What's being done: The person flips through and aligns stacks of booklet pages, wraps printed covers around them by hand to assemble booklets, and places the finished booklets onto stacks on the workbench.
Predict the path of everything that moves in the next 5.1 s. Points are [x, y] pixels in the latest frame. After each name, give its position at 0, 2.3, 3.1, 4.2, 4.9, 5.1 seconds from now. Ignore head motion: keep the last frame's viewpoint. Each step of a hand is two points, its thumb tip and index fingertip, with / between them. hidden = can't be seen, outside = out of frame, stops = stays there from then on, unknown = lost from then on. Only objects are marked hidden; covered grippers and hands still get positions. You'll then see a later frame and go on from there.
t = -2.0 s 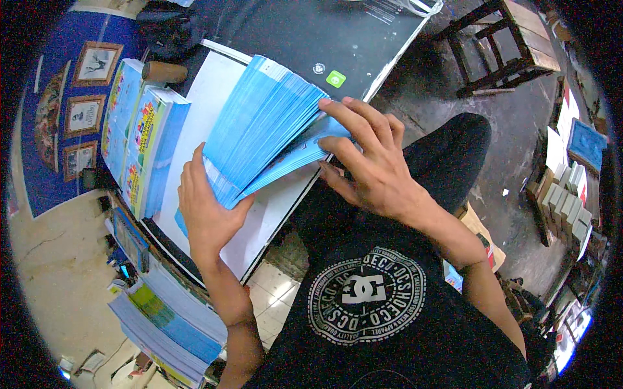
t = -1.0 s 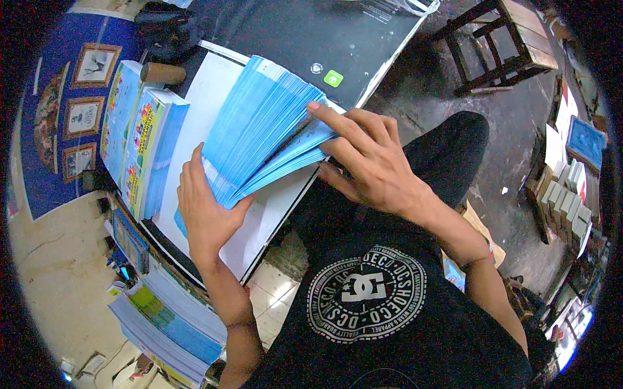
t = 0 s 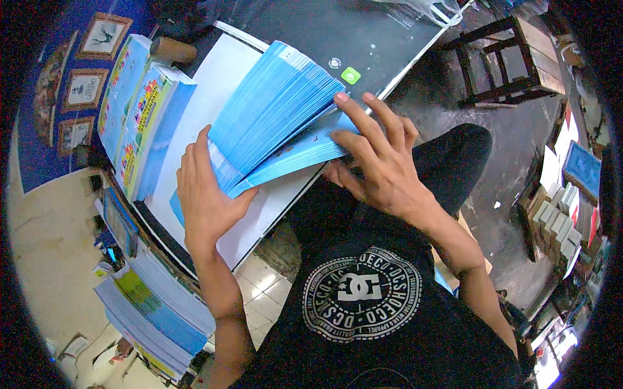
thick bundle of blue booklets: [265, 143] [264, 144] [264, 151] [263, 153] stops
right hand: [343, 167]/[337, 140] [340, 158]/[334, 134] [344, 155]/[339, 129] [346, 151]/[338, 123] [343, 154]/[340, 124] [348, 152]/[338, 118]

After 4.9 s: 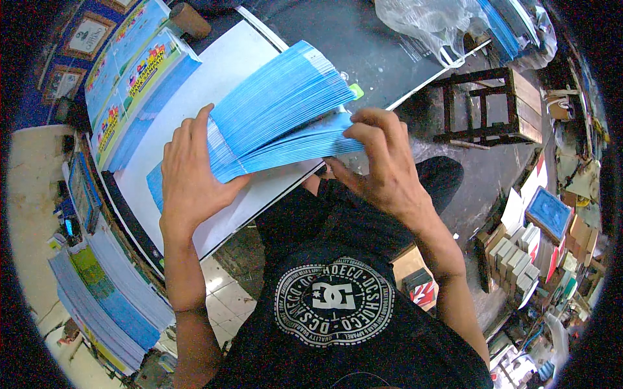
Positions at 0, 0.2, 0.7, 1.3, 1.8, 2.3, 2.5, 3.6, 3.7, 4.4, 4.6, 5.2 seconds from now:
right hand: [336, 161]/[344, 132] [340, 161]/[342, 127] [341, 161]/[344, 131] [336, 160]/[349, 139] [332, 166]/[340, 132] [333, 163]/[341, 134] [332, 164]/[342, 133] [329, 165]/[338, 126] [327, 166]/[339, 127] [329, 162]/[333, 121] stops

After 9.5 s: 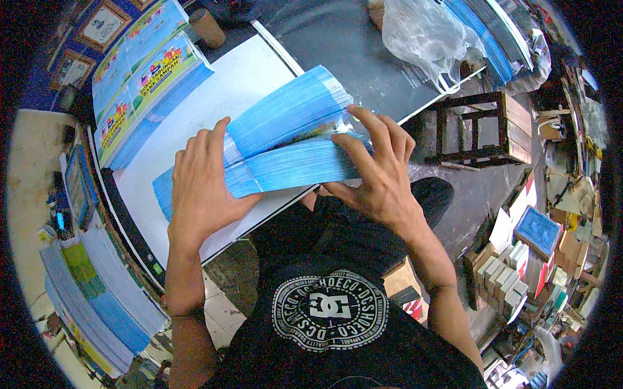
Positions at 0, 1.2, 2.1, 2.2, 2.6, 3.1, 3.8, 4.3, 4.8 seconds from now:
thick bundle of blue booklets: [263, 172] [264, 174] [262, 173] [261, 173] [262, 173] [263, 172] [263, 173] [260, 169] [265, 159]
thin bundle of blue booklets: [249, 131] [250, 132] [249, 132] [249, 132] [250, 132] [251, 132] [251, 132] [248, 128] [244, 120]
right hand: [330, 182]/[336, 134] [331, 184]/[338, 138] [328, 187]/[335, 133] [331, 185]/[337, 131] [329, 185]/[339, 137] [328, 185]/[339, 135] [330, 184]/[339, 137] [328, 180]/[336, 131] [262, 162]/[258, 143]

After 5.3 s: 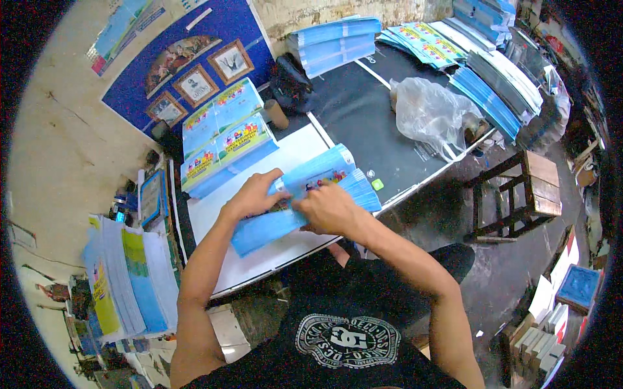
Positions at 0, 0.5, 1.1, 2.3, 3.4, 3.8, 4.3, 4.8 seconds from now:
thick bundle of blue booklets: [308, 209] [367, 153] [361, 137] [320, 118] stops
thin bundle of blue booklets: [294, 180] [245, 208] [252, 211] [265, 223] [287, 224] [287, 221] [286, 224] [287, 229]
left hand: [287, 196]/[280, 178] [237, 226]/[226, 216] [246, 231]/[235, 218] [257, 241]/[248, 224] [283, 239]/[271, 213] [282, 237]/[270, 211] [278, 239]/[264, 210] [278, 246]/[270, 230]
right hand: [309, 224]/[303, 206] [404, 178]/[407, 158] [382, 146]/[392, 131] [356, 182]/[367, 151] [350, 228]/[347, 194] [343, 236]/[348, 224] [362, 189]/[368, 162] [349, 37]/[356, 42]

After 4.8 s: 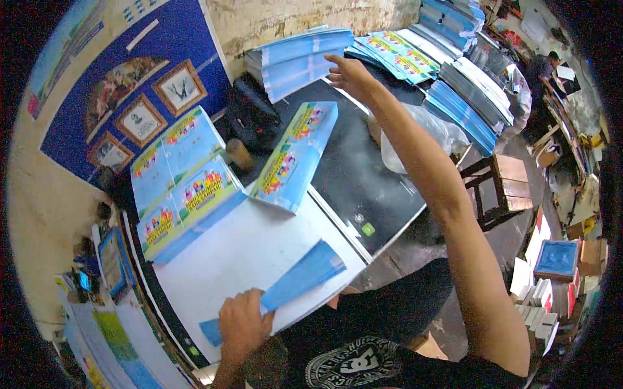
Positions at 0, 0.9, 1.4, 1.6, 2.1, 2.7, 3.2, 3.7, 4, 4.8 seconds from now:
thin bundle of blue booklets: [276, 292] [284, 301] [284, 306] [283, 311] [281, 315] [279, 301] [279, 299] [285, 288] [295, 297] [294, 289]
bundle of blue booklets: [302, 45] [323, 51] [282, 152] [251, 253] [262, 275] [270, 283] [269, 278] [277, 267] [285, 270] [287, 270]
left hand: [271, 312]/[258, 296] [280, 319]/[270, 301] [273, 320]/[268, 301] [277, 325]/[267, 303] [276, 316]/[230, 285] [232, 333]/[198, 294] [233, 328]/[191, 302] [238, 311]/[189, 284] [246, 327]/[204, 301] [277, 310]/[251, 260]
right hand: [323, 55]/[327, 60] [330, 34]/[338, 46] [278, 93]/[262, 50] [261, 252]/[241, 232] [268, 289]/[251, 267] [343, 293]/[318, 243] [335, 294]/[325, 246] [348, 281]/[342, 243] [351, 288]/[363, 239] [341, 281]/[345, 253]

